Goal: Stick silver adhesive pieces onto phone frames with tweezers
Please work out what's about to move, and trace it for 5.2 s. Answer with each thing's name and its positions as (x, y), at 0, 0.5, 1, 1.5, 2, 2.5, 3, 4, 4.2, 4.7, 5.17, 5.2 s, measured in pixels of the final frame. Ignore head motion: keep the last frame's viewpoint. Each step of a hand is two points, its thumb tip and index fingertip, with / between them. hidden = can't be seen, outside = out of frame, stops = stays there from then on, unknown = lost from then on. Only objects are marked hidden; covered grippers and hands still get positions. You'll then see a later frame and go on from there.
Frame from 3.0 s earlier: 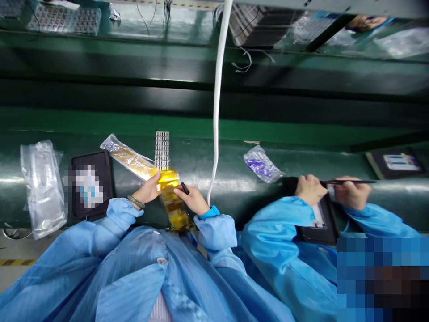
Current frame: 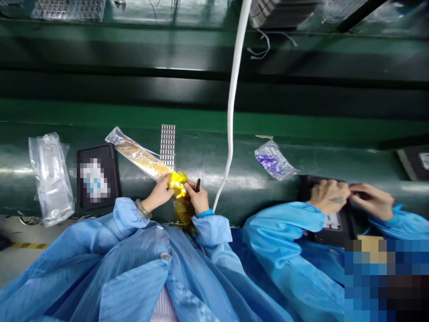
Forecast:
yellow film strips: (180, 192) (179, 192) (177, 194) (179, 193) (173, 195) (175, 197) (175, 196) (191, 192) (191, 192) (192, 191) stops
black stick tool: (198, 185) (198, 184) (189, 186) (193, 184) (186, 186) (185, 184) (179, 175) hidden hidden hidden (193, 204) (191, 203)
right hand: (185, 184)/(186, 184) (185, 183)/(185, 183) (180, 189)/(181, 189) (184, 185)/(186, 189) (178, 187)/(179, 190) (176, 186)/(178, 189) (172, 178)/(175, 179) (176, 207)/(181, 191) (192, 212)/(190, 197) (192, 218)/(191, 201) (195, 205)/(197, 192) (193, 202)/(194, 190)

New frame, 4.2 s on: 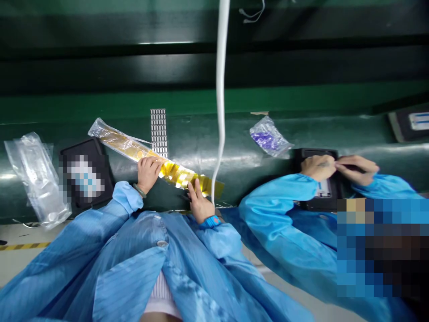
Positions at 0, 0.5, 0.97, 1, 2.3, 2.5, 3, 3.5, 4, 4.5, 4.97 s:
black stick tool: hidden hidden (191, 190) (190, 190) (159, 180) (159, 179) (159, 179) (160, 179) (161, 179) (167, 178) (168, 180)
left hand: (160, 166)/(162, 165) (161, 165)/(162, 163) (161, 165)/(160, 161) (161, 165)/(160, 161) (159, 161)/(158, 157) (159, 159)/(157, 157) (160, 162)/(159, 158) (159, 157)/(157, 152) (158, 156)/(156, 150) (158, 157)/(156, 154) (158, 157)/(156, 158)
right hand: (191, 199)/(187, 184) (191, 204)/(189, 187) (193, 191)/(194, 178) (191, 189)/(191, 176) (159, 180)/(159, 169) (158, 180)/(158, 169) (160, 181)/(158, 170) (160, 181)/(158, 170) (160, 180)/(158, 170) (164, 179)/(163, 166) (166, 182)/(163, 168)

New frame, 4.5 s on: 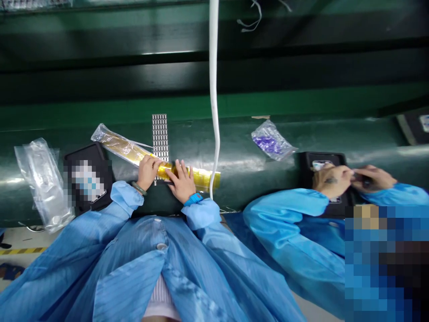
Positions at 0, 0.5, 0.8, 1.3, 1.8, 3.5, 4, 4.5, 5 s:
yellow film strips: (192, 176) (192, 177) (190, 175) (193, 177) (176, 185) (168, 187) (173, 184) (187, 176) (188, 172)
black stick tool: (169, 182) (169, 184) (165, 183) (169, 183) (174, 168) (166, 160) (175, 165) (170, 173) (166, 180)
right hand: (165, 183)/(164, 170) (168, 186)/(165, 172) (164, 185)/(161, 170) (168, 183)/(166, 169) (168, 174)/(170, 166) (160, 165)/(166, 165) (172, 170)/(177, 160) (164, 183)/(164, 171) (164, 176)/(164, 164)

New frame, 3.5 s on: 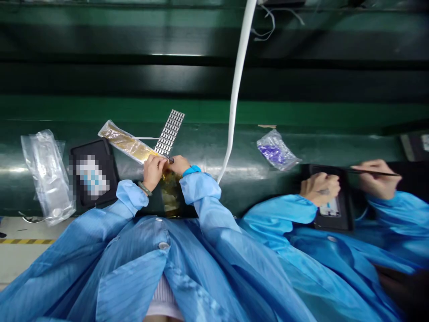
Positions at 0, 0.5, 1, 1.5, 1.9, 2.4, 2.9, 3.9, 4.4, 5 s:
yellow film strips: (170, 188) (176, 185) (191, 179) (192, 175) (178, 184) stops
black stick tool: (171, 161) (180, 167) (175, 174) (169, 181) (176, 166) (171, 165) (172, 162) (177, 165) (172, 158) (177, 161)
right hand: (165, 165)/(170, 165) (176, 171)/(182, 161) (167, 183)/(167, 172) (168, 177)/(168, 164) (171, 170)/(174, 160) (167, 169)/(170, 170) (165, 167)/(168, 157) (173, 168)/(174, 169) (166, 164)/(170, 167) (170, 166)/(173, 169)

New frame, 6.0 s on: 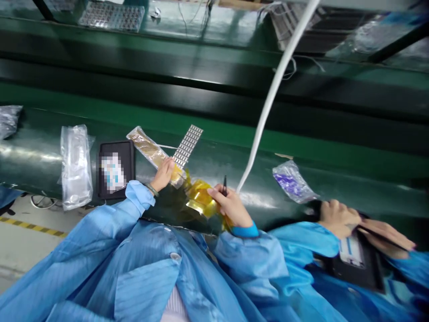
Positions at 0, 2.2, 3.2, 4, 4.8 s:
yellow film strips: (202, 198) (153, 165) (162, 158) outside outside
clear sleeve of amber film: (153, 153) (150, 148) (150, 153) outside outside
black stick tool: (225, 185) (170, 147) (177, 145) hidden (177, 154)
left hand: (176, 164)/(176, 159) (146, 149)/(148, 147) (159, 185)/(168, 173) outside (128, 65)/(138, 50)
right hand: (207, 188)/(214, 195) (162, 144)/(160, 148) (149, 153)/(149, 143) unknown

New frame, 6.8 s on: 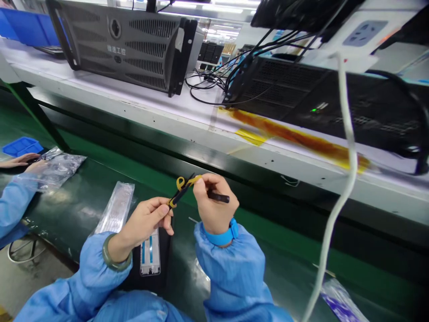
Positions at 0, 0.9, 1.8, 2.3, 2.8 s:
black stick tool: (218, 197) (193, 207) (174, 211) (165, 213) (164, 222)
black tweezers: (181, 191) (161, 202) (134, 209) (142, 216) (146, 215)
yellow band: (181, 183) (170, 195) hidden hidden hidden
left hand: (171, 204)/(173, 208) (151, 210)/(156, 206) (135, 211)/(140, 209) (139, 220)/(147, 227) (142, 225)/(145, 227)
right hand: (198, 180)/(196, 184) (181, 194)/(181, 194) unknown

